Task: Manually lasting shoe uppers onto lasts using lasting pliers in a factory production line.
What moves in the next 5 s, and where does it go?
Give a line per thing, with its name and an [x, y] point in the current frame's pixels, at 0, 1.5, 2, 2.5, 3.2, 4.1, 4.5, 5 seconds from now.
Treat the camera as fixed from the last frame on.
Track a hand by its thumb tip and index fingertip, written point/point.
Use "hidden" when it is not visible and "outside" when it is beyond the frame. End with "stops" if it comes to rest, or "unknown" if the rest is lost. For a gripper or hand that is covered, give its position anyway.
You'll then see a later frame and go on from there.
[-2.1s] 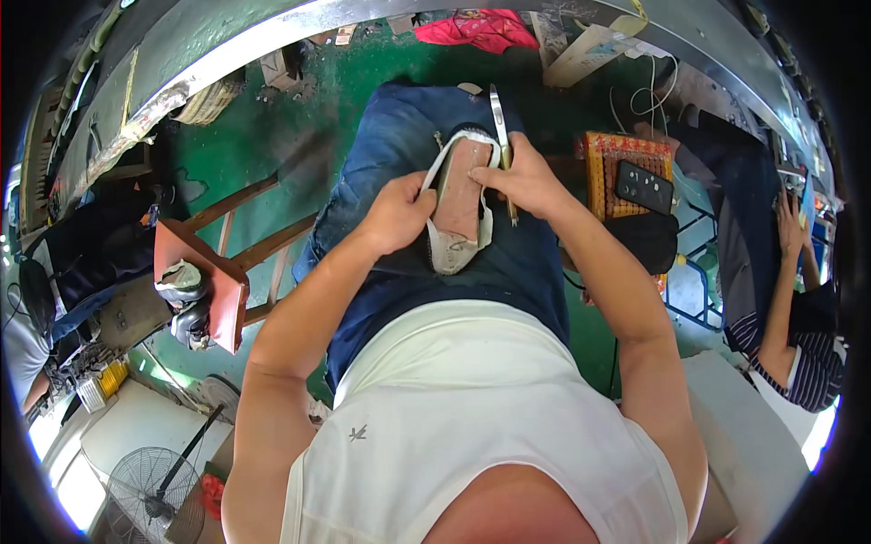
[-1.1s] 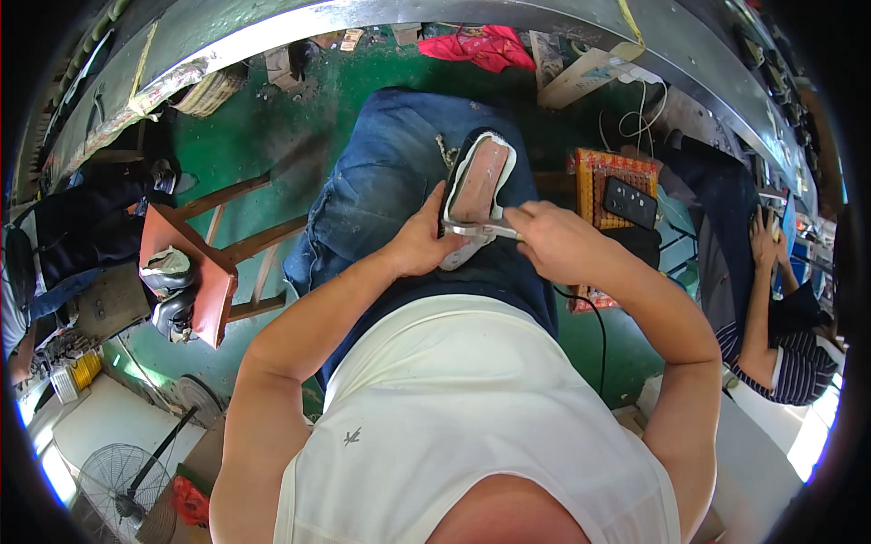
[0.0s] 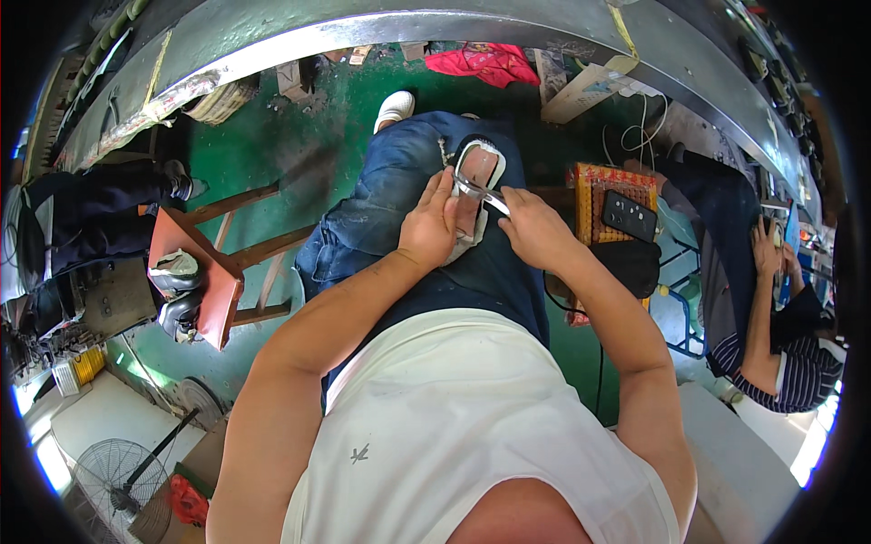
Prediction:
metal lasting pliers: [493, 200] [550, 223] [518, 234] [529, 218] [530, 197] [500, 201] [493, 207] [502, 188]
black shoe upper on a last: [471, 194] [457, 153] [480, 210] [480, 207] [490, 205] [469, 219] [468, 200] [467, 203]
left hand: [451, 197]/[445, 170] [459, 119]/[448, 93] [462, 213]/[458, 195] [460, 197]/[459, 196] [468, 200]/[468, 196] [436, 189]/[449, 190] [463, 173]/[455, 168] [466, 174]/[454, 169]
right hand: [503, 220]/[507, 197] [554, 225]/[537, 239] [517, 259]/[516, 252] [534, 241]/[540, 233] [553, 233]/[563, 232] [510, 217]/[533, 219] [487, 225]/[502, 235] [513, 214]/[527, 214]

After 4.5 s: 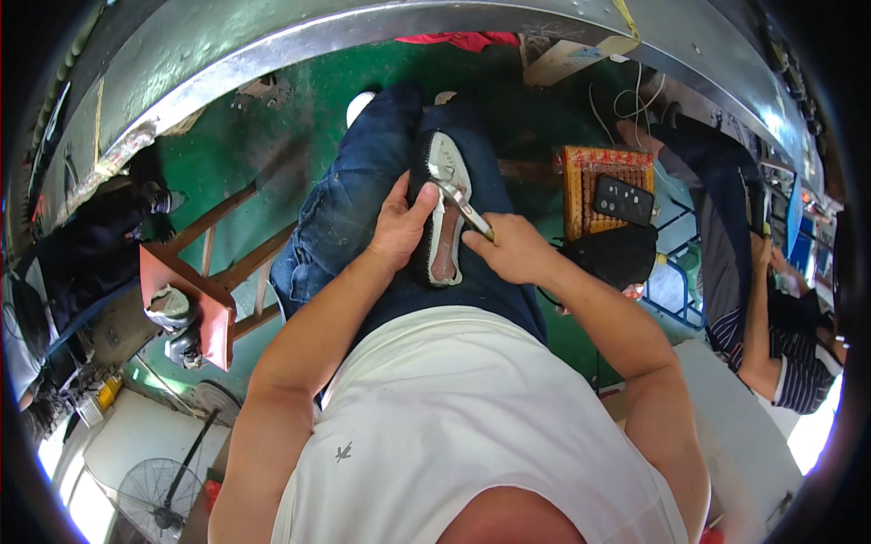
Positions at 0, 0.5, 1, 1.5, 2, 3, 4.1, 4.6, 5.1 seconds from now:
metal lasting pliers: [471, 215] [480, 195] [478, 179] [480, 193] [496, 203] [462, 164] [470, 246] [488, 266] [498, 273]
left hand: [434, 184]/[427, 169] [438, 183]/[427, 170] [437, 188]/[411, 171] [439, 188]/[415, 166] [449, 182]/[423, 171] [455, 186]/[432, 178] [460, 188]/[435, 182] [454, 233]/[423, 185] [449, 264]/[407, 203]
right hand: [466, 237]/[483, 242] [493, 225]/[509, 220] [490, 206]/[508, 211] [478, 214]/[497, 219] [496, 219]/[505, 235] [471, 173]/[495, 180] [490, 263]/[496, 243] [495, 282]/[509, 270] [507, 292]/[522, 291]

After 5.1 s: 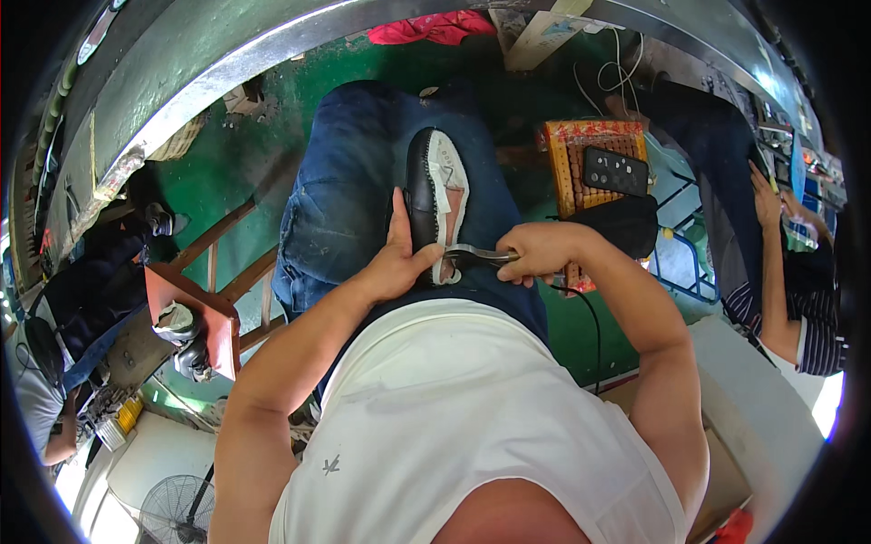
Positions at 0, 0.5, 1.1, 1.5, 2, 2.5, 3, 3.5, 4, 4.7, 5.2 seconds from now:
metal lasting pliers: [490, 256] [470, 240] [490, 188] [467, 165] [656, 10] outside outside outside outside [458, 193] [465, 182]
black shoe upper on a last: [438, 204] [435, 208] [435, 221] [434, 225] [261, 106] outside outside stops
black shoe upper on a last: [191, 356] [191, 356] [191, 356] [191, 356] [191, 356] [191, 356] [191, 356] [191, 356] [191, 356] [192, 371] [397, 208]
left hand: [439, 252]/[393, 195] [442, 271]/[394, 190] [444, 204]/[426, 175] [446, 206]/[428, 177] [265, 95]/[264, 59] outside unknown
right hand: [500, 275]/[518, 273] [478, 255]/[499, 252] [497, 208]/[505, 225] [477, 185]/[489, 205] [639, 45]/[637, 55] outside outside outside outside [474, 190]/[485, 196] [481, 197]/[471, 186]

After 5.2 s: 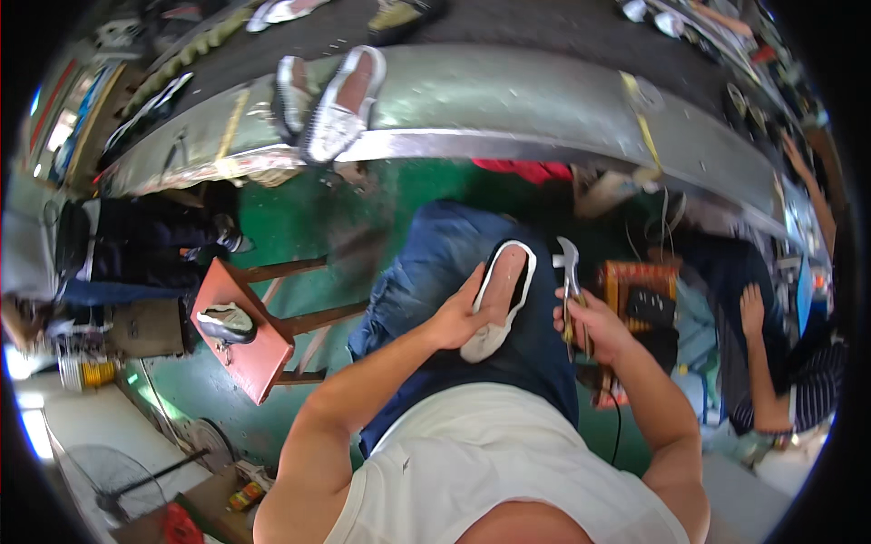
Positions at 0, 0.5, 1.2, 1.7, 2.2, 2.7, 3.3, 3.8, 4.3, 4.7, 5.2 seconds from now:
metal lasting pliers: [572, 286] [552, 301] [543, 327] [547, 337] [552, 349] [552, 349] [582, 359] [536, 338] [519, 338] [539, 303] [532, 285]
black shoe upper on a last: [498, 299] [495, 298] [489, 268] [512, 322] [516, 322] [513, 268] [502, 306] [511, 311] [507, 301] stops
left hand: [490, 311]/[476, 263] [506, 257]/[508, 238] [477, 282]/[466, 218] [515, 308]/[525, 285] [503, 263]/[524, 284] [507, 304]/[502, 239] [489, 294]/[484, 303] [494, 349]/[496, 302] [471, 289]/[483, 293] [497, 305]/[493, 275] [501, 331]/[498, 290]
right hand: [566, 304]/[558, 296] [539, 335]/[532, 328] [552, 355]/[547, 326] [525, 296]/[503, 306] [526, 324]/[536, 306] [519, 301]/[530, 239] [587, 383]/[579, 367] [559, 352]/[553, 326] [528, 356]/[536, 347] [552, 321]/[556, 303] [535, 301]/[546, 302]

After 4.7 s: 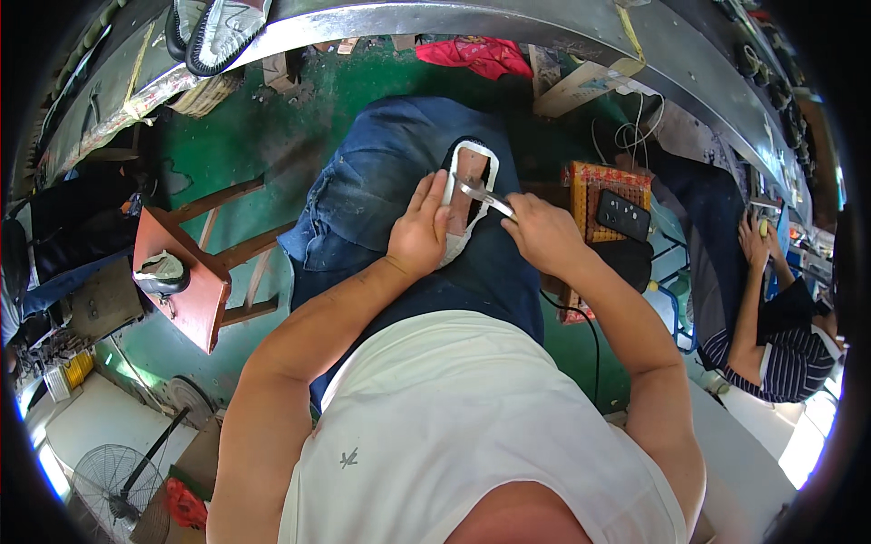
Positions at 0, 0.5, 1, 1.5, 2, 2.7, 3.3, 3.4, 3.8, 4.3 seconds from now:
metal lasting pliers: [494, 203] [485, 182] [513, 205] [533, 233] [523, 226] [521, 188] [518, 202] [520, 197] [493, 204] [496, 166]
black shoe upper on a last: [463, 199] [465, 196] [465, 194] [468, 201] [477, 211] [476, 195] [470, 197] [472, 197] [474, 186] [474, 202]
left hand: [445, 207]/[439, 172] [452, 236]/[447, 190] [435, 250]/[421, 185] [465, 217]/[450, 171] [448, 213]/[438, 192] [467, 225]/[439, 172] [455, 215]/[438, 168] [456, 215]/[440, 168] [459, 207]/[461, 162] [467, 218]/[478, 181]
right hand: [512, 225]/[516, 204] [490, 201]/[504, 203] [509, 238]/[513, 245] [533, 261]/[526, 246] [521, 252]/[533, 259] [539, 214]/[531, 187] [513, 228]/[508, 231] [516, 226]/[511, 232] [478, 229]/[482, 244] [496, 186]/[511, 199]

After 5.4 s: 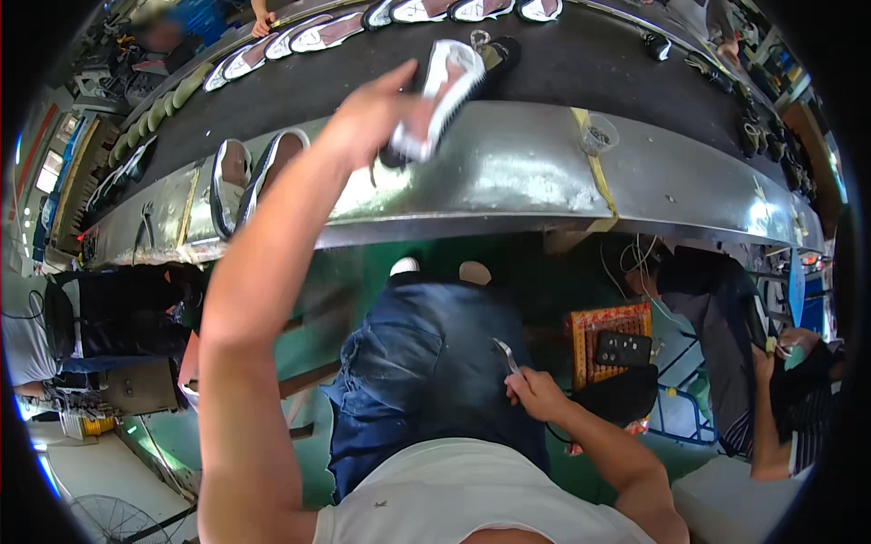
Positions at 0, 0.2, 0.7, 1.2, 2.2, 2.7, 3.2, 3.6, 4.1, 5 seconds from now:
metal lasting pliers: [513, 364] [516, 368] [522, 357] [520, 370] [481, 386] [504, 356] [502, 356] [488, 368] [503, 380] [494, 412]
black shoe upper on a last: [435, 101] [417, 58] [437, 83] hidden hidden hidden hidden hidden hidden hidden
black shoe upper on a last: [209, 397] [209, 397] [209, 397] [226, 395] [445, 368] [468, 414] [468, 409] [471, 385] [462, 393] [474, 393]
left hand: [429, 110]/[413, 75] [427, 79]/[426, 65] [266, 362]/[270, 350] [204, 374]/[206, 378] [444, 354]/[437, 309] [465, 433]/[455, 380] [464, 433]/[473, 367] [471, 410]/[455, 346] [444, 378]/[447, 384] [439, 387]/[462, 380]
right hand: [512, 378]/[513, 389] [513, 378]/[512, 390] [526, 358]/[519, 373] [508, 376]/[514, 386] [476, 411]/[471, 397] [486, 391]/[486, 374] [485, 389]/[487, 367] [473, 413]/[487, 353] [475, 401]/[482, 378] [518, 429]/[520, 419]

